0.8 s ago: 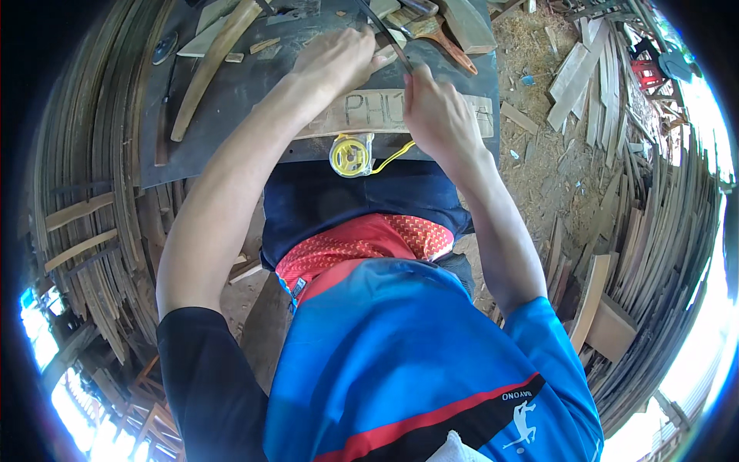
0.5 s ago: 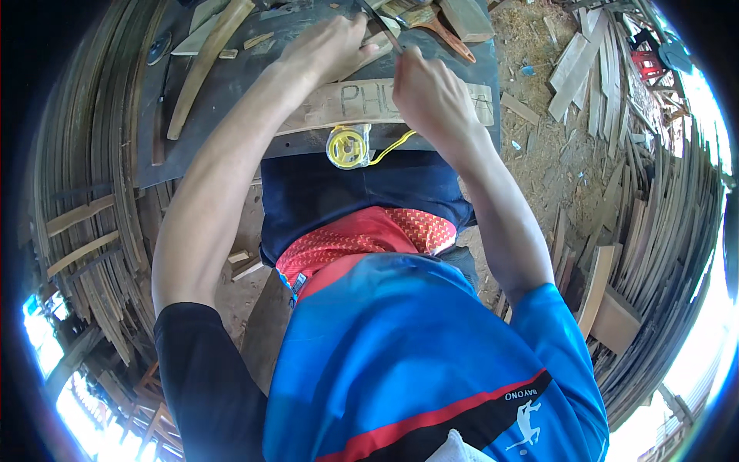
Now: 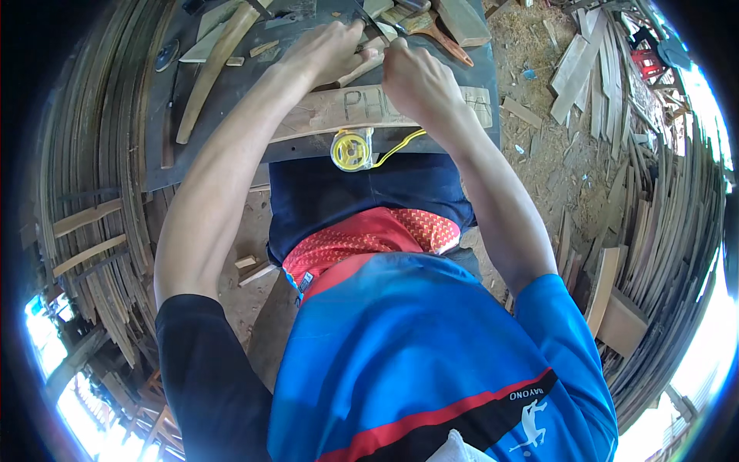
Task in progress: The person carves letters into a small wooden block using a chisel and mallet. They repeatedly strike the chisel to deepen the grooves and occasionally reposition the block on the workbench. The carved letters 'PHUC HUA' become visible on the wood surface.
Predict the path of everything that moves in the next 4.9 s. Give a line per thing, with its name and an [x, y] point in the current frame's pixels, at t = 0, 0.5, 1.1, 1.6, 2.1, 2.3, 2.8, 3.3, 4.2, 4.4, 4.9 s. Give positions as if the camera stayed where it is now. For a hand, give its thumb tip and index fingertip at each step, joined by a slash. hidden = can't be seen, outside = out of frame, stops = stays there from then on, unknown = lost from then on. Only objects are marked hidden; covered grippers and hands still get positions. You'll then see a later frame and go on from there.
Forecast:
thin-bladed hand saw: [374, 24] [376, 22] [380, 23] [381, 13] [374, 8] [373, 9] [371, 2] [382, 15] [370, 6] [370, 6] [387, 33]
small pale wooden block: [364, 62] [370, 59] [368, 60] [375, 51] [378, 45] [374, 48] [380, 30] [387, 34] [364, 58] [372, 52] [382, 49]
left hand: [373, 49]/[349, 36] [378, 51]/[357, 42] [381, 49]/[360, 35] [385, 39]/[364, 34] [367, 1]/[354, 26] [353, 10]/[352, 23] outside/[349, 21] [343, 7]/[353, 26] [370, 40]/[356, 27] stops
right hand: [399, 66]/[405, 63] [397, 60]/[407, 61] [399, 61]/[406, 58] [401, 68]/[409, 64] [387, 64]/[399, 59] [389, 64]/[399, 59] [377, 57]/[390, 54] [378, 61]/[390, 58] [394, 59]/[402, 57] [393, 55]/[400, 55] [414, 95]/[416, 94]

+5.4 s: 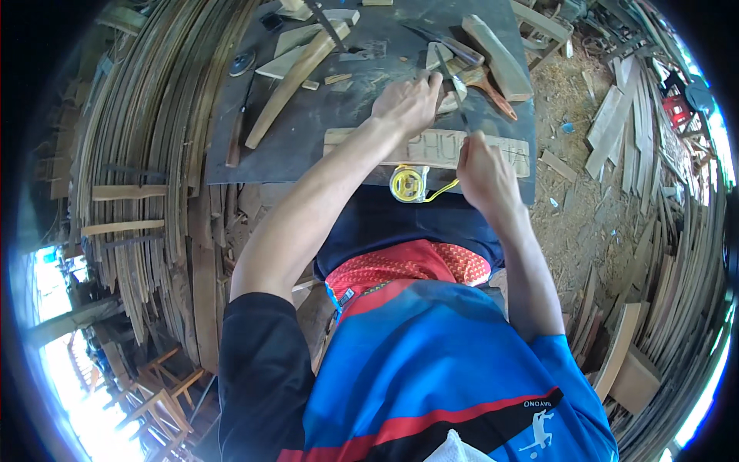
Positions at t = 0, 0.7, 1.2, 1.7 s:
thin-bladed hand saw: [453, 89] [448, 68] [457, 76] [456, 105]
right hand: [465, 146]/[472, 148] [457, 113]/[459, 109] [461, 127]/[468, 126] [466, 166]/[470, 164]

